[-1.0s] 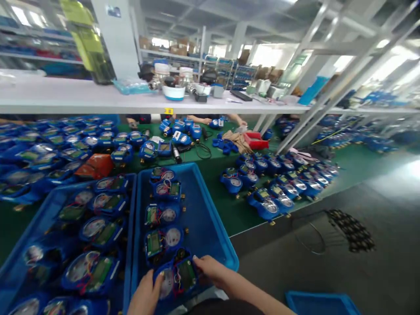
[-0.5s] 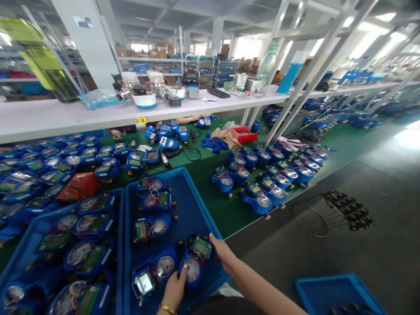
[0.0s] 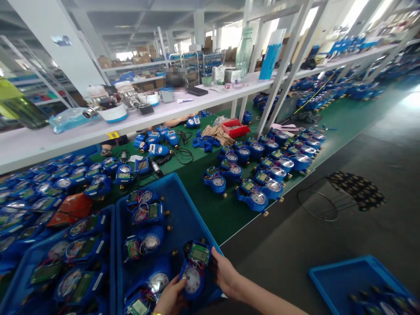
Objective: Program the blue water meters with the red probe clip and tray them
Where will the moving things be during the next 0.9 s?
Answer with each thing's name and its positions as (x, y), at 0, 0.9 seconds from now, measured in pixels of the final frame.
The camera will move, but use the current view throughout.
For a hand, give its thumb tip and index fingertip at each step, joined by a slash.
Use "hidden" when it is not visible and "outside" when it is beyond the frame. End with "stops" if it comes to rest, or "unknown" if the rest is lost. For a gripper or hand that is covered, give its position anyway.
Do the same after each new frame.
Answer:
blue water meter: (195, 269) (228, 215)
left hand: (187, 272)/(188, 275) (226, 218)/(227, 220)

